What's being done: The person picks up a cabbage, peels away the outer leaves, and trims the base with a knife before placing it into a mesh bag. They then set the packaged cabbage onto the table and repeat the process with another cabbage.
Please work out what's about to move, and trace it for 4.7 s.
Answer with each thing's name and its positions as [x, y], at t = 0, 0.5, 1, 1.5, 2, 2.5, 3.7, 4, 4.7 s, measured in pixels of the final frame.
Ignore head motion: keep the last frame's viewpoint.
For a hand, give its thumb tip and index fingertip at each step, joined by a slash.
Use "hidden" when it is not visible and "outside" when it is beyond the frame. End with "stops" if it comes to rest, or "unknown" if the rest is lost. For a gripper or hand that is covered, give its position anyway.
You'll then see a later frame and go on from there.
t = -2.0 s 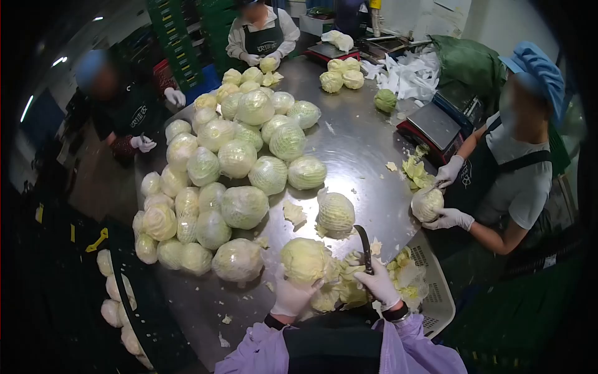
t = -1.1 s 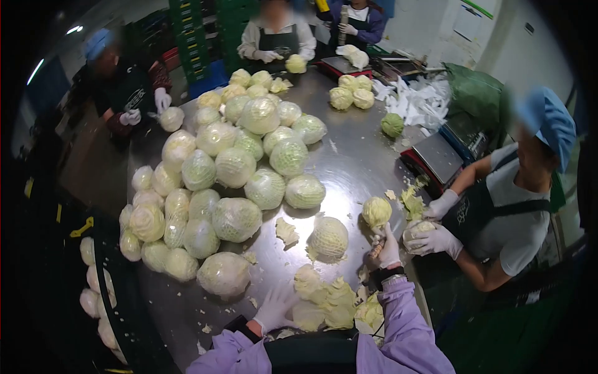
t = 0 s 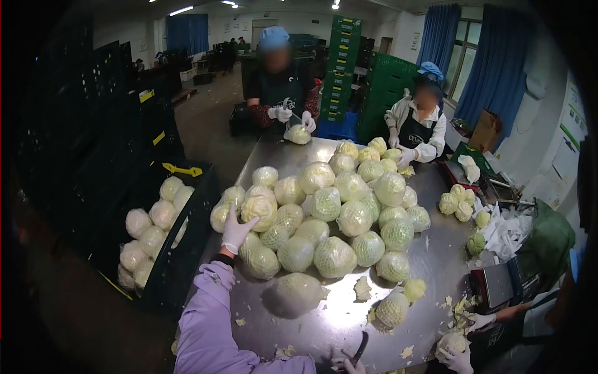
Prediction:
curved knife: [360, 351] [360, 340] [378, 341] [373, 338] [356, 351] [356, 350] [350, 344] [360, 336] [365, 328]
pale leafy cabbage: [259, 211] [265, 214] [262, 211] [334, 311] [339, 344] [349, 343] [342, 338] [347, 336] [329, 341]
left hand: [256, 220]/[232, 203] [265, 211]/[253, 197] [253, 204]/[252, 198] [334, 312]/[336, 283] [339, 359]/[348, 325] [354, 360]/[359, 326] [348, 347]/[348, 326] [357, 341]/[356, 325] [324, 351]/[329, 323]
right hand: [350, 360]/[346, 356] [346, 351]/[343, 346] [364, 350]/[363, 346] [362, 348]/[359, 343] [350, 367]/[357, 359] [351, 360]/[354, 359] [350, 356]/[366, 341] [359, 346]/[372, 334] [363, 334]/[370, 325]

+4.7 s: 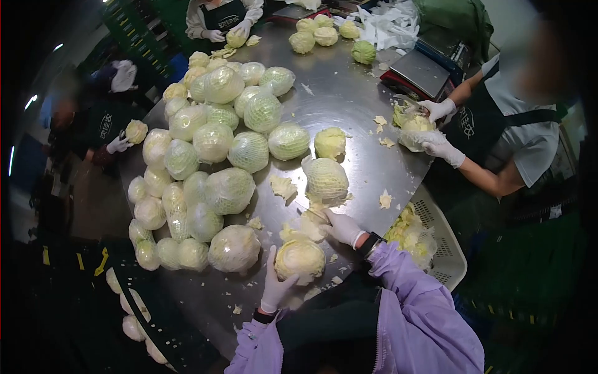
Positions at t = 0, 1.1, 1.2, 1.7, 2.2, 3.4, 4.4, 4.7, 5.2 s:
curved knife: [320, 219] [316, 228] [320, 221] [323, 217] [300, 229] [317, 243] [316, 241] [324, 217] [331, 220]
pale leafy cabbage: [300, 261] [306, 242] [307, 241] [290, 259] [302, 259] [313, 250] [314, 246] [318, 252] [302, 259]
left hand: [301, 278]/[280, 250] [323, 257]/[286, 228] [321, 258]/[285, 227] [301, 278]/[267, 252] [307, 281]/[284, 241] [329, 262]/[307, 245] [330, 261]/[304, 242] [327, 267]/[302, 241] [316, 272]/[290, 256]
right hand: [323, 225]/[321, 212] [323, 239]/[323, 224] [325, 232]/[325, 219] [325, 228]/[328, 224] [300, 243]/[301, 233] [327, 251]/[325, 233] [327, 248]/[327, 230] [330, 228]/[332, 216] [336, 234]/[339, 216]

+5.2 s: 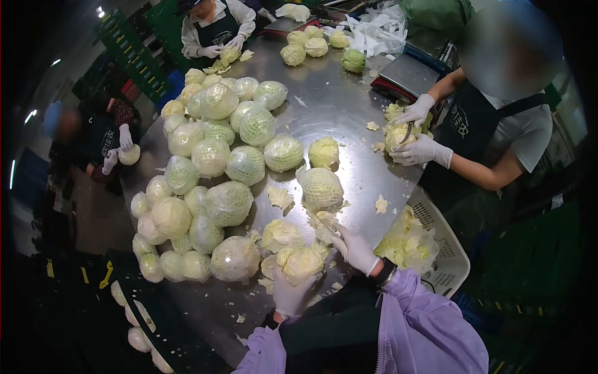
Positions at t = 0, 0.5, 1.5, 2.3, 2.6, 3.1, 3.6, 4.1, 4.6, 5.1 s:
curved knife: [327, 227] [315, 255] [314, 243] [330, 227] [375, 216] [312, 251] [347, 224] [334, 254] [342, 245] [369, 232]
pale leafy cabbage: [300, 266] [308, 263] [312, 266] [294, 265] [269, 259] [293, 268] [298, 261] [326, 251] [335, 249] [346, 252]
left hand: [314, 278]/[288, 264] [323, 274]/[291, 258] [330, 284]/[308, 259] [310, 287]/[280, 259] [279, 274]/[260, 250] [320, 278]/[299, 253] [321, 277]/[301, 247] [343, 266]/[323, 240] [351, 263]/[330, 239] [350, 271]/[328, 237]
right hand: [332, 240]/[335, 223] [321, 265]/[327, 243] [321, 257]/[322, 245] [324, 248]/[324, 241] [371, 237]/[376, 222] [317, 269]/[314, 251] [342, 238]/[345, 221] [337, 262]/[344, 237] [342, 259]/[348, 236] [367, 253]/[362, 234]

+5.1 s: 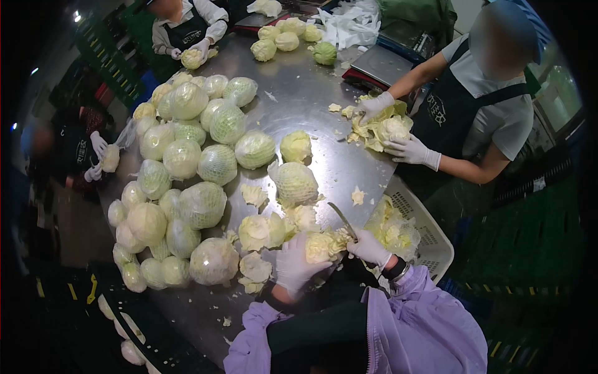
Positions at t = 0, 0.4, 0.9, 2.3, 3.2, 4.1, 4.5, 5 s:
curved knife: [347, 225] [311, 236] [355, 228] [296, 136] [324, 237] [316, 220] [291, 216] [333, 229]
small pale yellow cabbage: [296, 147] [296, 147] [296, 147] [286, 133] [264, 93] stops
pale leafy cabbage: [322, 249] [292, 264] [260, 273] [253, 58] stops
pale yellow-green cabbage: [295, 183] [295, 183] [295, 183] [295, 183] [289, 228] [294, 250] [272, 264] [313, 232]
white foam mesh sleeve: [295, 185] [295, 185] [295, 185] [295, 185] [288, 228] [291, 248] [268, 257] [293, 258]
left hand: [330, 266]/[305, 233] [299, 278]/[276, 252] [281, 280]/[273, 264] [286, 255]/[267, 233] [293, 249]/[264, 213] [268, 239]/[275, 231] [237, 249]/[261, 238] [282, 274]/[271, 261]
right hand: [346, 247]/[340, 228] [311, 253]/[310, 235] [355, 239]/[358, 227] [300, 154]/[294, 150] [305, 214]/[299, 231] [309, 234]/[307, 233] [285, 230]/[283, 226] [331, 214]/[312, 220]

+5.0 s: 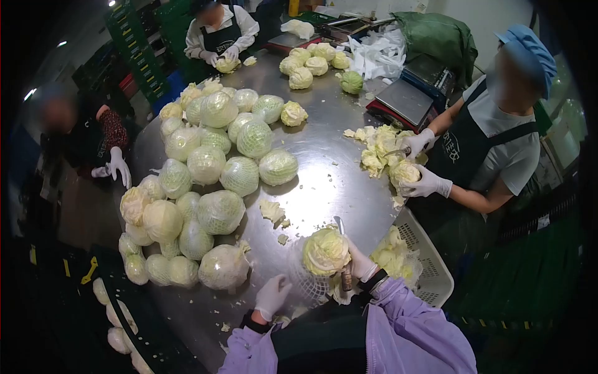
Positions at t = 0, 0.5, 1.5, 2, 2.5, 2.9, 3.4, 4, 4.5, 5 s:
curved knife: [344, 251] [314, 275] [332, 273] [315, 278] [313, 258] [329, 261] [348, 256] [332, 261] [312, 210] [360, 167]
pale yellow-green cabbage: [325, 252] [277, 280] [292, 281] [293, 278] [305, 277] [315, 278] [291, 271] [315, 251] [325, 138] [336, 91]
white foam mesh sleeve: [305, 273] [303, 299] [303, 299] [303, 299] [303, 299] [303, 299] [303, 299] [303, 299] [277, 268] [325, 130]
left hand: [289, 288]/[281, 274] [258, 278]/[275, 263] [302, 289]/[270, 268] [308, 279]/[278, 264] [317, 292]/[291, 263] [326, 297]/[310, 267] [275, 267]/[286, 259] [280, 293]/[276, 279] [286, 286]/[281, 274] [183, 277]/[169, 269]
right hand: [344, 236]/[325, 240] [310, 268]/[303, 282] [328, 287]/[326, 281] [322, 289]/[322, 282] [318, 281]/[317, 264] [327, 285]/[329, 276] [347, 278]/[344, 272] [331, 240]/[311, 247] [305, 215]/[299, 208] [356, 155]/[354, 161]

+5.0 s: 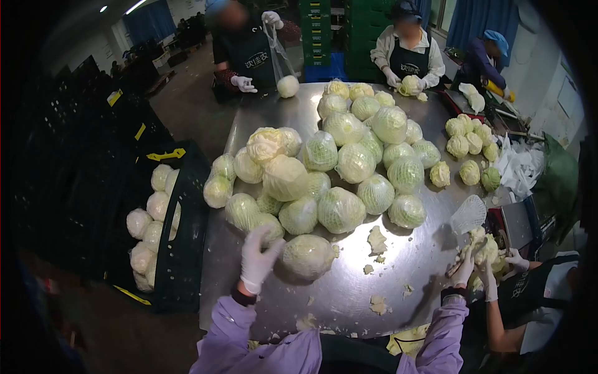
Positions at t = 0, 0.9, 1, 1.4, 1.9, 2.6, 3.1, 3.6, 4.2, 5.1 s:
curved knife: [462, 259] [356, 206] [362, 215] [371, 283] [406, 305] [374, 315] [385, 303] [379, 297] [381, 296] [376, 309]
white foam mesh sleeve: [468, 215] [464, 180] [464, 180] [464, 180] [464, 180] [464, 180] [464, 180] [464, 180] hidden hidden
large cream cabbage: [285, 178] [327, 188] [335, 202] [344, 300] [356, 309] [361, 305] [356, 308] [363, 307] [366, 306] [346, 306]
left hand: [281, 244]/[272, 227] [328, 206]/[309, 169] [339, 227]/[320, 185] [335, 321]/[343, 272] [358, 330]/[364, 294] [370, 323]/[368, 286] [362, 320]/[356, 285] [370, 321]/[367, 285] [374, 320]/[369, 285] [343, 320]/[336, 285]
right hand: [468, 248]/[462, 251] [352, 200]/[345, 201] [363, 209]/[346, 212] [367, 290]/[351, 288] [394, 311]/[399, 306] [374, 332]/[376, 327] [377, 319]/[379, 309] [383, 309]/[387, 299] [383, 310]/[387, 300] [362, 323]/[377, 309]

